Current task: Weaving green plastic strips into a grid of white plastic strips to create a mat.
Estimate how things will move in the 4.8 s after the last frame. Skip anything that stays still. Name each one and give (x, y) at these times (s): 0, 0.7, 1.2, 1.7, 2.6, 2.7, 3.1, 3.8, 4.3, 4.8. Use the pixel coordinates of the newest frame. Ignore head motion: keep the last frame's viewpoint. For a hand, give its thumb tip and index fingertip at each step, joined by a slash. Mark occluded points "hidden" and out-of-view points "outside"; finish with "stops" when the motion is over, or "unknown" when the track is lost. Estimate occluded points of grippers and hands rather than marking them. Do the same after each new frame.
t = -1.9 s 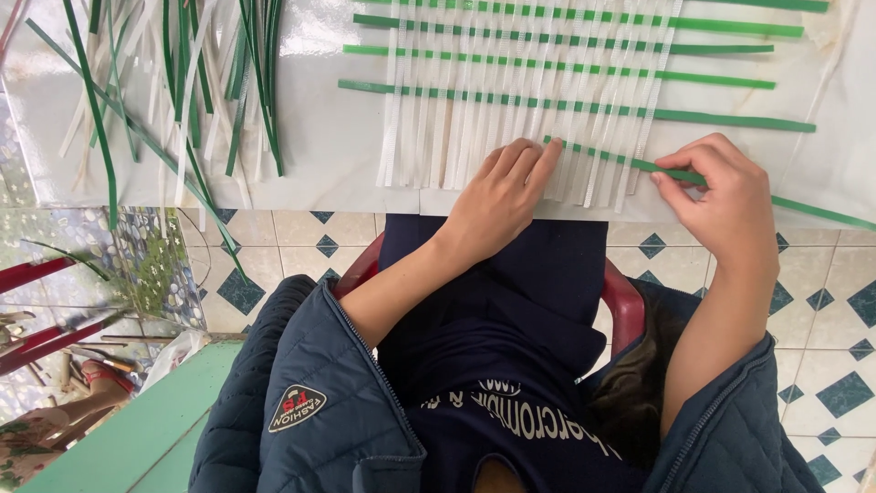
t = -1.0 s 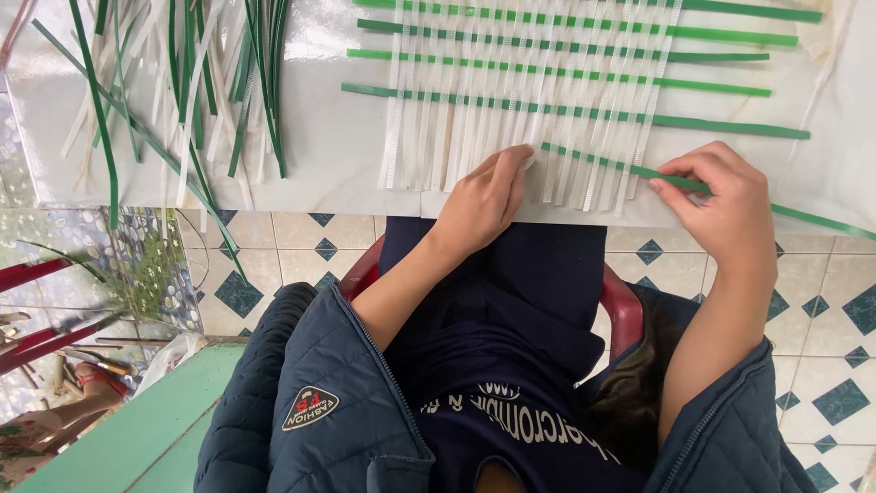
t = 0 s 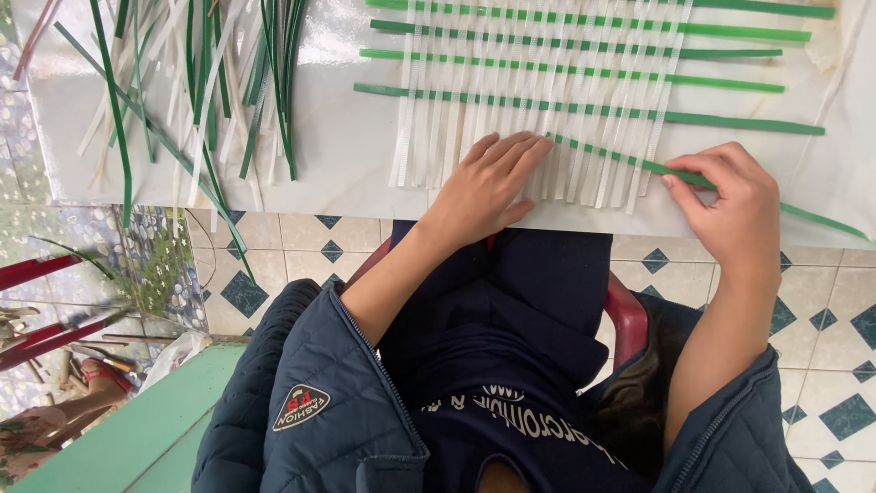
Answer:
left hand: (527, 204)/(548, 144) (514, 178)/(552, 140) (518, 183)/(548, 149) (521, 179)/(538, 157) (533, 194)/(540, 165) (530, 193)/(539, 164) (536, 191)/(546, 135) (518, 209)/(541, 123) (528, 209)/(540, 134) (532, 201)/(539, 132)

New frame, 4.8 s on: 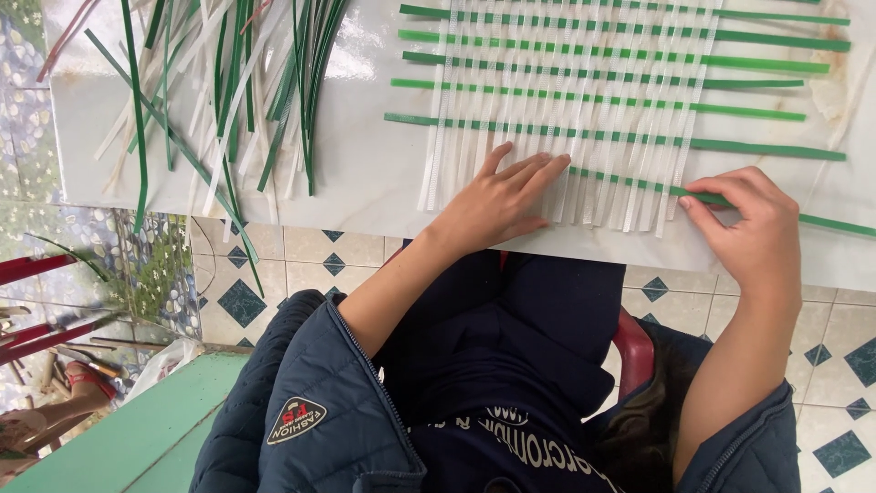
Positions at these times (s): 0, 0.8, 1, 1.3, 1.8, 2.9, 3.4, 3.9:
left hand: (551, 224)/(564, 158) (562, 215)/(555, 142) (561, 217)/(553, 142) (561, 220)/(554, 142) (543, 227)/(565, 154) (537, 199)/(537, 157) (541, 209)/(536, 157) (527, 226)/(542, 159)
right hand: (685, 196)/(690, 188) (691, 200)/(689, 185) (701, 204)/(707, 186) (692, 198)/(694, 190) (690, 200)/(694, 189) (700, 204)/(708, 197) (692, 201)/(702, 194) (692, 197)/(700, 192)

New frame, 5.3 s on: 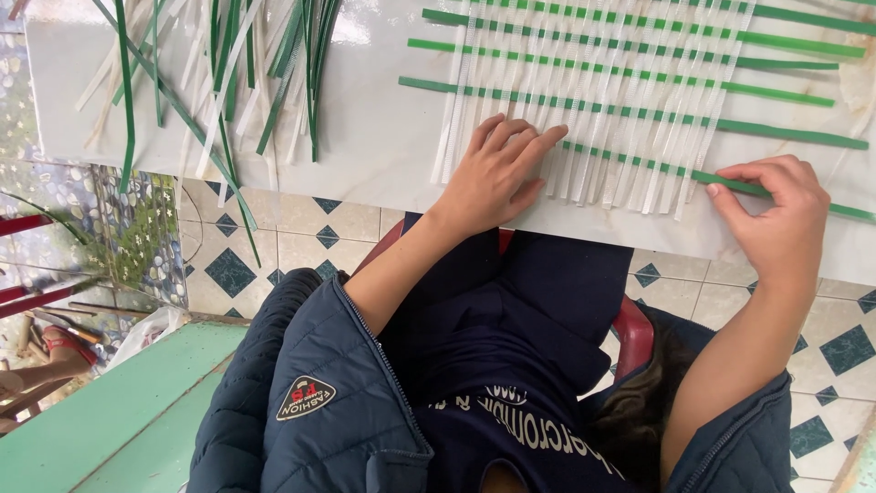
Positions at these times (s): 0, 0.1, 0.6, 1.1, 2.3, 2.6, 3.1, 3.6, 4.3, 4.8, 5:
left hand: (539, 176)/(561, 133) (540, 177)/(561, 132) (541, 178)/(560, 139) (542, 178)/(565, 148) (530, 182)/(553, 162) (532, 183)/(553, 156) (538, 177)/(548, 149) (543, 190)/(548, 137) (530, 197)/(558, 120) (534, 199)/(555, 129) (532, 196)/(556, 132)

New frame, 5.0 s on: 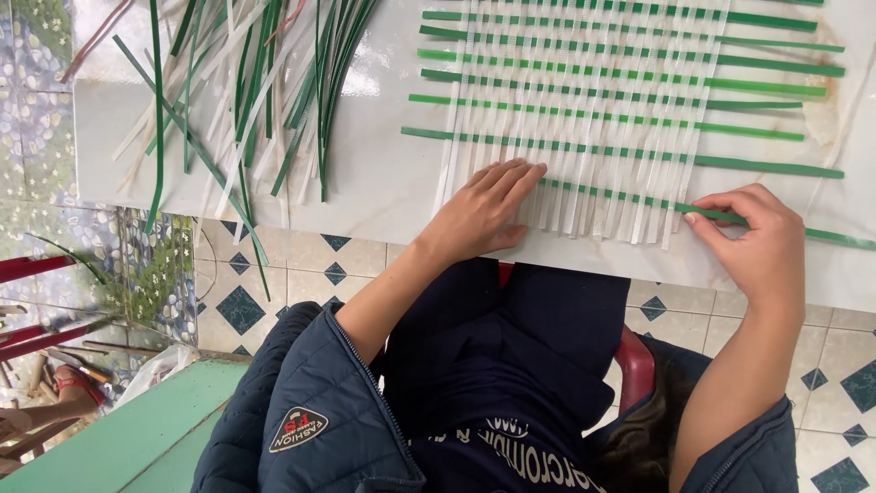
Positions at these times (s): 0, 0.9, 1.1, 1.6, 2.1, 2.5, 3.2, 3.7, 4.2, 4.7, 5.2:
left hand: (524, 230)/(542, 171) (515, 225)/(540, 181) (514, 223)/(540, 184) (527, 231)/(537, 181) (518, 226)/(536, 188) (514, 220)/(538, 188) (518, 217)/(517, 206) stops

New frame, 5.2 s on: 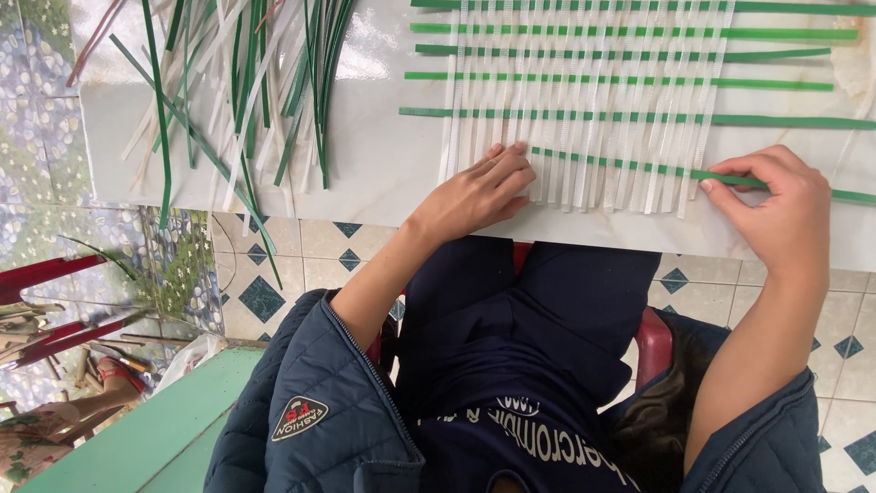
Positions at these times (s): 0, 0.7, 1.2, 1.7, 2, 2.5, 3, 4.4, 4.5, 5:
left hand: (522, 188)/(525, 178) (518, 170)/(517, 152) (535, 197)/(524, 137) (528, 203)/(531, 135) (515, 209)/(537, 145) (505, 200)/(524, 153) (502, 196)/(520, 161) (507, 200)/(507, 161) (506, 200)/(507, 161) (492, 206)/(508, 159)

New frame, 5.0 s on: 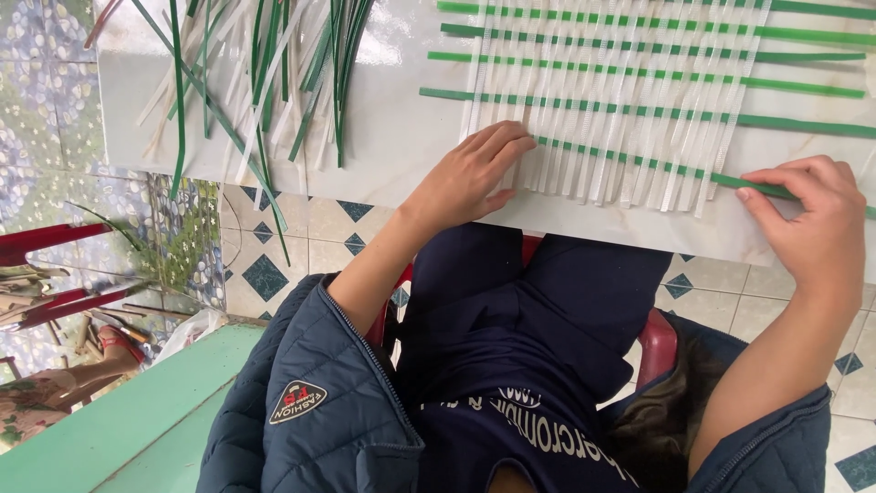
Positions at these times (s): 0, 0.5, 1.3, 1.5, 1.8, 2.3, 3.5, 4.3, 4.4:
left hand: (510, 193)/(531, 146) (504, 173)/(523, 160) (502, 182)/(512, 173) (506, 183)/(509, 175) (507, 178)/(509, 172) (514, 183)/(511, 166) (512, 173)/(514, 162) (513, 160)/(518, 169) (514, 162)/(518, 168)

